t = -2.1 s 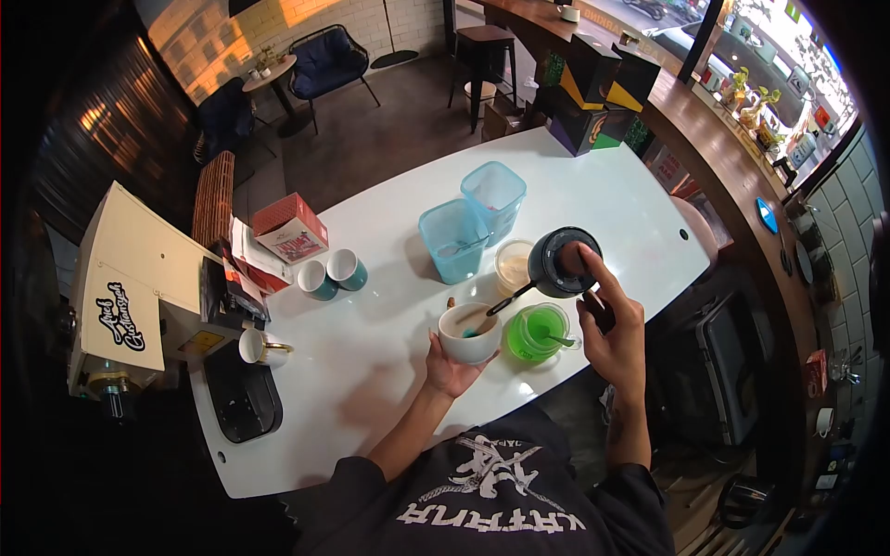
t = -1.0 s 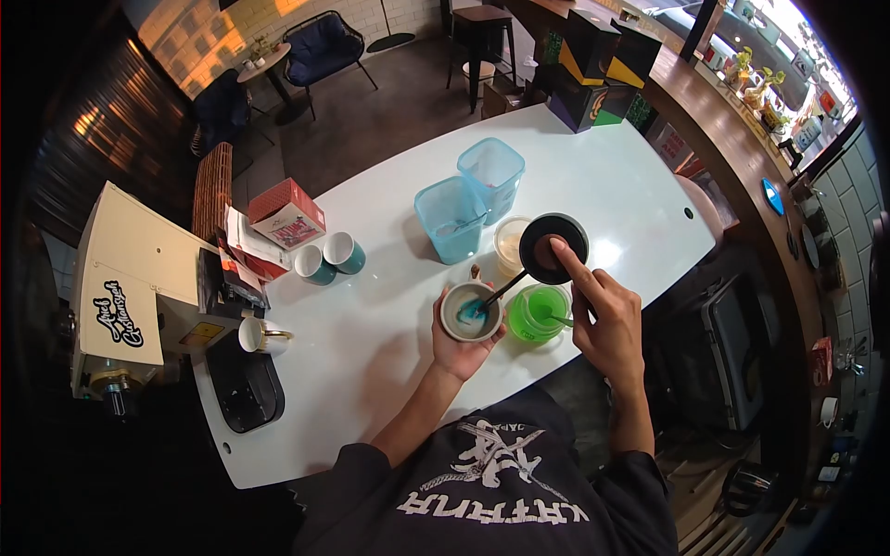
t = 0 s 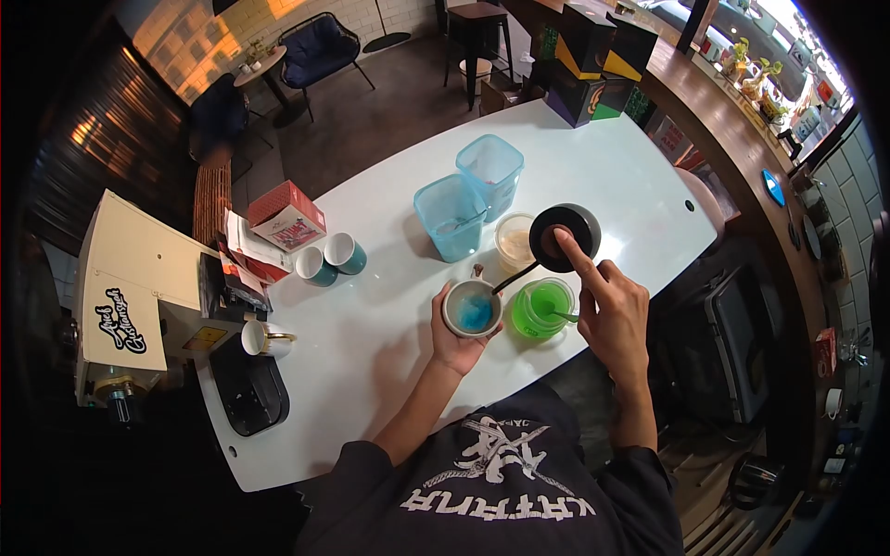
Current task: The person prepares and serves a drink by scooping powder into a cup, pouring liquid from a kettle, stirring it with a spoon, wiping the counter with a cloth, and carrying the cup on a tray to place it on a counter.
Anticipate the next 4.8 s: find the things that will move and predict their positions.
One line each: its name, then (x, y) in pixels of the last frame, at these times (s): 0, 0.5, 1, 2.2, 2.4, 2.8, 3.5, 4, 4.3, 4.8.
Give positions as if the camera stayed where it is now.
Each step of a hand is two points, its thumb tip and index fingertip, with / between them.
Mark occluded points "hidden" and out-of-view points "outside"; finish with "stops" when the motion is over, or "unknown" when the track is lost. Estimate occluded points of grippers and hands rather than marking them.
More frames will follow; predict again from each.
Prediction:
black gooseneck kettle: (565, 238) (557, 242) (552, 244) (567, 248) (560, 256) (576, 247) (591, 247) (637, 265) stops
left hand: (445, 286)/(482, 283) (450, 293)/(490, 294) (450, 297)/(494, 301) (456, 293)/(500, 298) (459, 294)/(501, 298) (459, 292)/(503, 295) (454, 284)/(499, 284) (442, 283)/(485, 282) (432, 284)/(475, 283) (433, 286)/(476, 284)
right hand: (587, 294)/(565, 230) (581, 297)/(556, 237) (574, 301)/(551, 238) (587, 301)/(570, 239) (586, 307)/(561, 247) (599, 297)/(580, 237) (610, 285)/(621, 228) (638, 287)/(660, 248) (641, 294)/(663, 257) (636, 295)/(657, 258)

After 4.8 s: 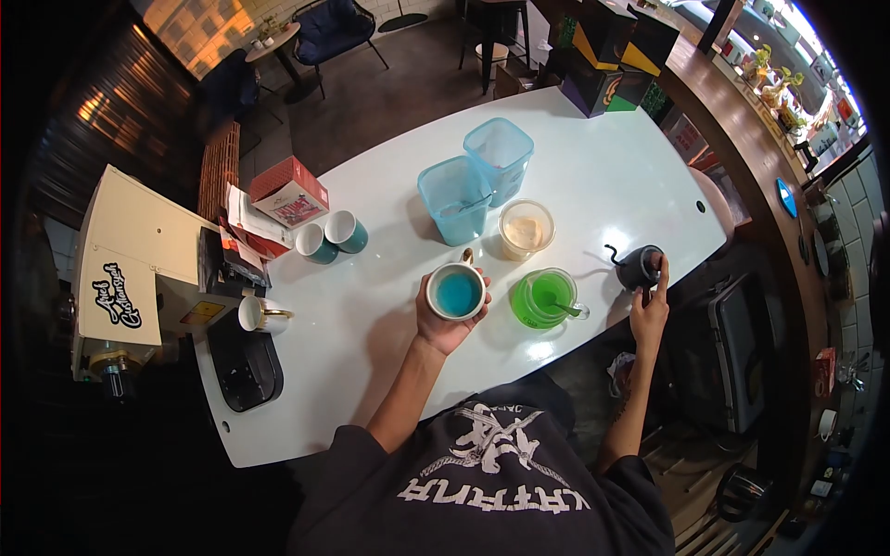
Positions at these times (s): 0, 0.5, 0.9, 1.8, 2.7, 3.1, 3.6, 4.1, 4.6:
white mug with blue drink: (456, 292) (467, 294) (480, 303) (486, 306) stops
metal stirring spoon: (565, 309) (565, 309) (566, 299) (583, 286) (516, 303) stops
left hand: (433, 269)/(476, 270) (441, 270)/(487, 271) (458, 278)/(500, 281) stops
right hand: (641, 293)/(665, 257) (581, 318)/(590, 297) (571, 307)/(572, 297) (616, 296)/(609, 291) (527, 313)/(530, 304) (527, 317)/(527, 305) stops

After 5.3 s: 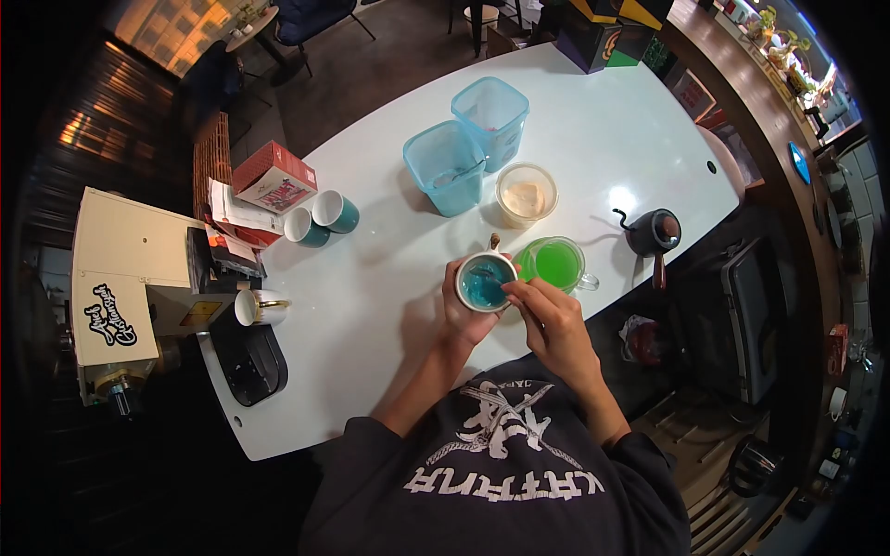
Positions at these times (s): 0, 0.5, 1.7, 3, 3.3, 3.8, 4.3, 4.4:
metal stirring spoon: (495, 282) (500, 285) (509, 289) (510, 293) (514, 299) (529, 284) stops
right hand: (516, 299)/(509, 287) (521, 302)/(511, 288) (517, 299)/(524, 292) (521, 303)/(523, 294) (525, 304)/(529, 298) (568, 272)/(554, 278) stops

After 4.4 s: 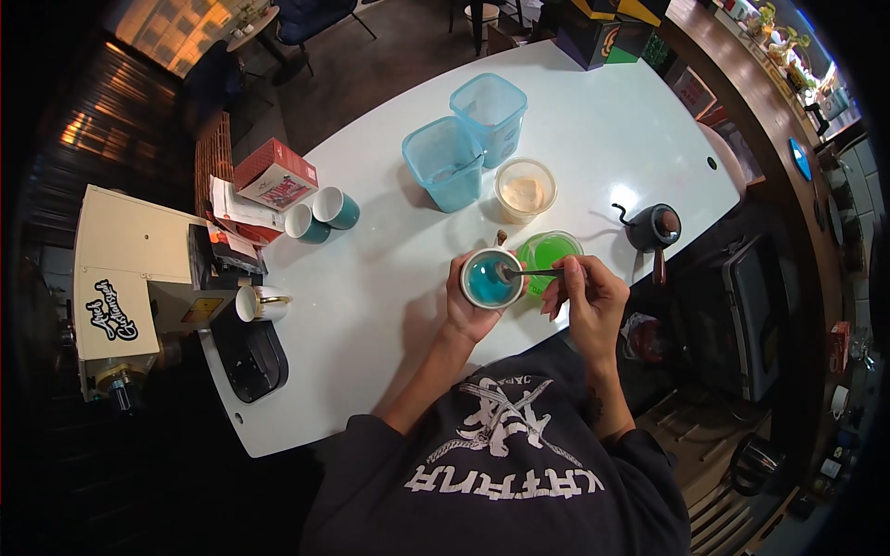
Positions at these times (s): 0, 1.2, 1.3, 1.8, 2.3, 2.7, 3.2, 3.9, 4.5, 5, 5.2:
white mug with blue drink: (491, 278) (489, 277) (488, 277) (482, 276) (477, 276) (462, 279) (459, 277) stops
metal stirring spoon: (528, 272) (514, 283) (516, 276) (508, 269) (498, 271) (480, 268) (476, 268) (475, 266) (480, 260) stops
left hand: (464, 253)/(503, 251) (455, 253)/(497, 249) (456, 252)/(497, 249) (455, 254)/(492, 249) (451, 256)/(485, 254) (425, 267)/(450, 260) (358, 276)/(399, 257) (319, 308)/(366, 261) (397, 396)/(386, 364) (581, 373)/(644, 370) (674, 397)/(668, 369)
right hand: (567, 261)/(552, 266) (523, 281)/(522, 274) (524, 277)/(529, 272) (496, 286)/(514, 248) (473, 306)/(509, 234) (459, 306)/(489, 236) (448, 302)/(483, 245) (445, 303)/(475, 241) (495, 344)/(518, 286) (630, 430)/(634, 413) (664, 418)/(665, 409)

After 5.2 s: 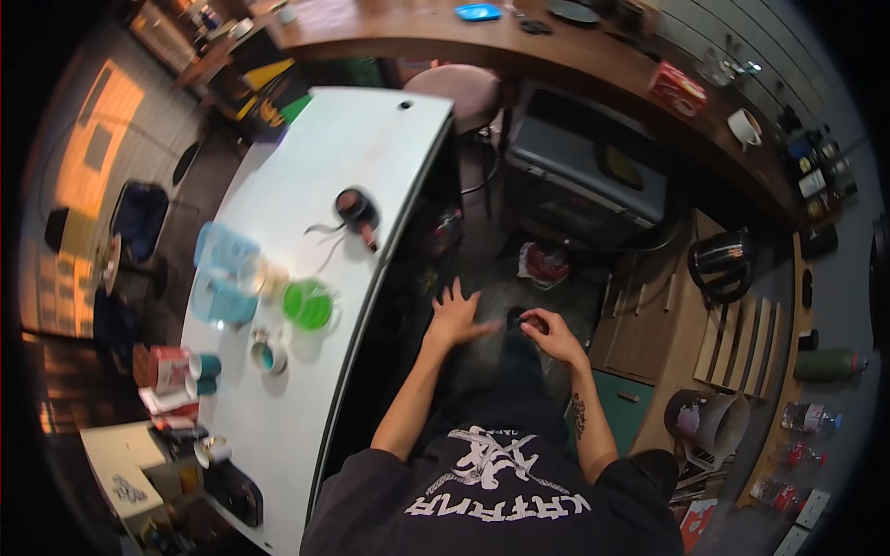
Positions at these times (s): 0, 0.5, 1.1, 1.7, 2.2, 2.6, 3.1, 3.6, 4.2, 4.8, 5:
white mug with blue drink: (268, 356) (268, 356) (268, 356) (268, 356) (268, 356) (268, 356) (268, 356) (261, 360) (231, 393) (242, 397) (247, 397)
metal stirring spoon: (267, 337) (267, 337) (267, 337) (267, 337) (267, 337) (267, 337) (270, 335) (262, 342) (228, 376) (239, 380) (244, 378)
olive green cloth: (620, 165) (620, 165) (600, 190) (490, 273) (375, 358) (302, 410) (308, 378) (297, 368) (281, 371) (286, 392) (287, 374)
left hand: (498, 307)/(486, 287) (575, 238)/(569, 227) (492, 199)/(548, 186) (363, 343)/(419, 295) (309, 479)/(319, 430) (264, 469)/(251, 457) (275, 376)/(230, 348) (264, 374)/(227, 342) (235, 406)/(197, 378) (247, 408)/(209, 385) (251, 408)/(215, 384)
right hand: (522, 327)/(522, 319) (631, 200)/(644, 188) (570, 203)/(570, 204) (435, 326)/(421, 326) (357, 437)/(365, 440) (295, 398)/(301, 394) (313, 397)/(296, 376) (286, 381)/(278, 360) (275, 373)/(259, 352) (287, 406)/(268, 386) (284, 372)/(264, 356)

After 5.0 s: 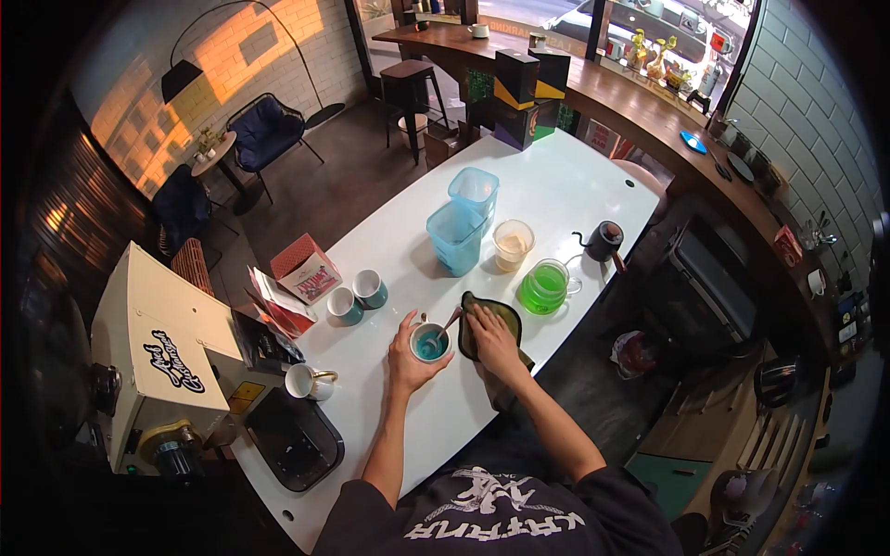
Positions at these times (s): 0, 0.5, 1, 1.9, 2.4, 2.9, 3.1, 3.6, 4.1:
white mug with blue drink: (430, 343) (455, 331) (472, 314) (475, 313) (474, 316) (482, 316) stops
metal stirring spoon: (449, 322) (474, 312) (488, 295) (490, 294) (492, 299) stops
olive green cloth: (492, 341) (542, 360) (636, 354) (729, 245) hidden hidden hidden hidden hidden
left hand: (451, 355)/(415, 311) (478, 345)/(446, 302) (498, 329)/(463, 284) (505, 310)/(463, 289) (499, 313)/(460, 290) (501, 315)/(471, 291) stops
right hand: (483, 338)/(471, 314) (546, 379)/(536, 361) (649, 339)/(656, 329) (674, 247)/(672, 244) (537, 285)/(534, 263) (499, 292)/(495, 293) (502, 296)/(496, 301) (500, 299)/(491, 295) (506, 303)/(497, 297)

